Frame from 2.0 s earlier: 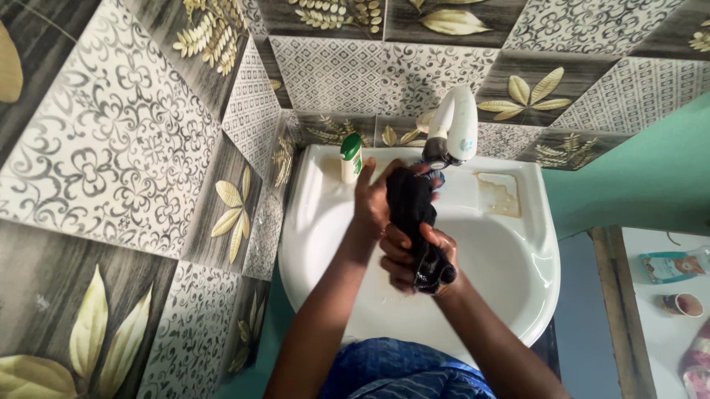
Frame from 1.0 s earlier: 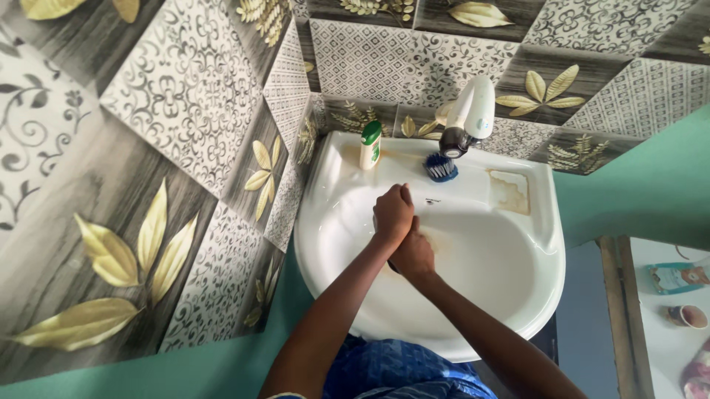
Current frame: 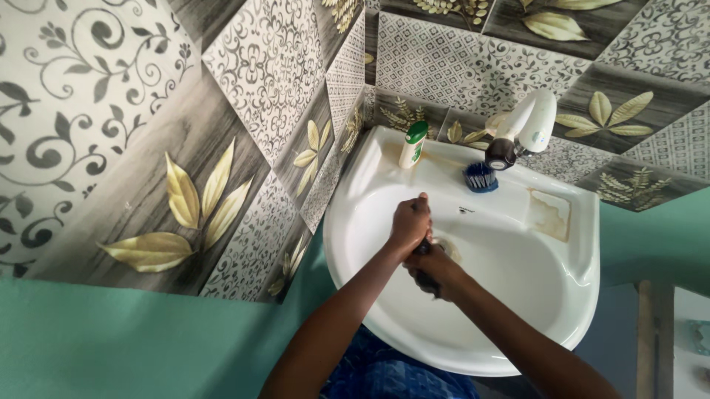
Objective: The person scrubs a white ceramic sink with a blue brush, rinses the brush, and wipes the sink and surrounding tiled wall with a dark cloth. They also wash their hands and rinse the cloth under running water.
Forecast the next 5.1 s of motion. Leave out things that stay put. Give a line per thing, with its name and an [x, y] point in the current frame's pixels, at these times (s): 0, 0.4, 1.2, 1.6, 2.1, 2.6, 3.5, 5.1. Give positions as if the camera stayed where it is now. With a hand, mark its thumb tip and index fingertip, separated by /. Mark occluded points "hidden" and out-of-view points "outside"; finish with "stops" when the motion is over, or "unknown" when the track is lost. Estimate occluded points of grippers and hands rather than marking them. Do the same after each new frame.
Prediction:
black cloth: [424, 257] [413, 238] [439, 214] [454, 241] [490, 254] [512, 235] [674, 33] hidden
left hand: [427, 194]/[428, 219] [413, 198]/[416, 216] [452, 182]/[445, 192] [435, 213]/[443, 202] [496, 225]/[495, 209] [551, 223]/[546, 198] outside unknown
right hand: [404, 260]/[409, 261] [396, 250]/[417, 231] [419, 225]/[440, 205] [461, 255]/[467, 221] [504, 264]/[507, 230] [554, 233]/[563, 219] outside unknown

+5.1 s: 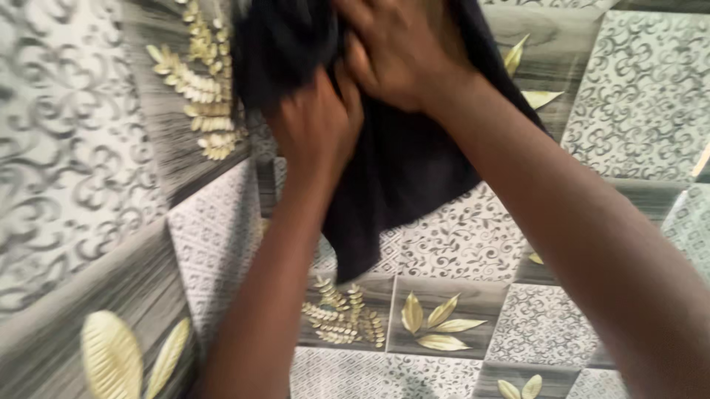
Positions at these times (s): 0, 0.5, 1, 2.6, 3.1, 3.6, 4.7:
black cloth: [388, 139] [541, 167] [684, 194] [495, 281] outside [586, 361] outside

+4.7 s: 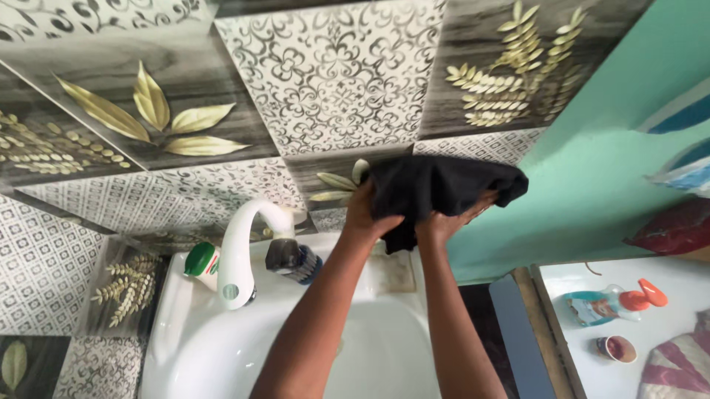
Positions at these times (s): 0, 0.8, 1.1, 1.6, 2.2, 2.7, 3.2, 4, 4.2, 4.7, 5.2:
black cloth: [438, 191] [393, 253] [334, 261] [301, 320] [240, 324] [62, 267] outside [178, 171] [214, 207] [221, 254] [209, 308]
white bottle with green cap: [205, 266] [205, 266] [205, 266] [205, 266] [205, 266] [205, 266] [194, 259] [113, 248] [120, 236] [158, 237] [150, 236]
left hand: [401, 211]/[391, 173] [385, 276]/[385, 251] [340, 283]/[336, 271] [280, 319]/[270, 299] [212, 357]/[196, 329] [24, 292]/outside [184, 258]/[141, 241] [103, 258]/[80, 252] [109, 251]/[92, 242] [150, 250]/[143, 241] [147, 253]/[135, 238]
right hand: [436, 187]/[487, 187] [419, 240]/[426, 219] [360, 240]/[373, 227] [301, 246]/[313, 239] [270, 268]/[263, 255] [107, 238]/[124, 197] outside [164, 153]/[183, 125] [203, 196]/[222, 173] [190, 282]/[187, 243] [194, 339]/[184, 311]

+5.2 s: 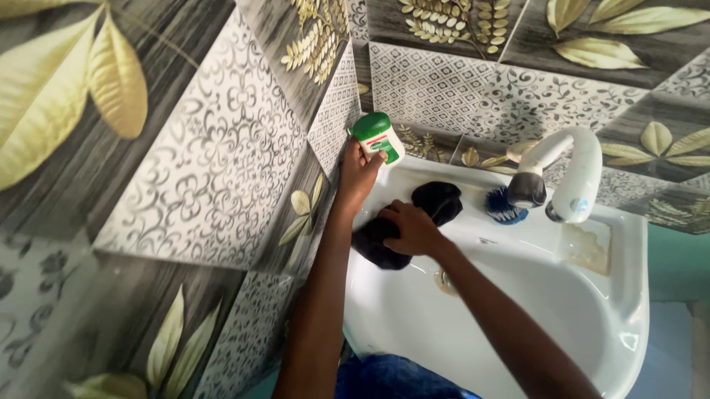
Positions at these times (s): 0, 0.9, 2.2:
black cloth: [407, 225] [396, 218] [411, 197]
white bottle with green cap: [378, 140] [381, 124] [389, 112]
left hand: [384, 154]/[376, 136] [385, 140]/[383, 125] [392, 129]/[387, 114]
right hand: [387, 246]/[381, 218] [358, 249]/[351, 234] [358, 191]/[359, 160]

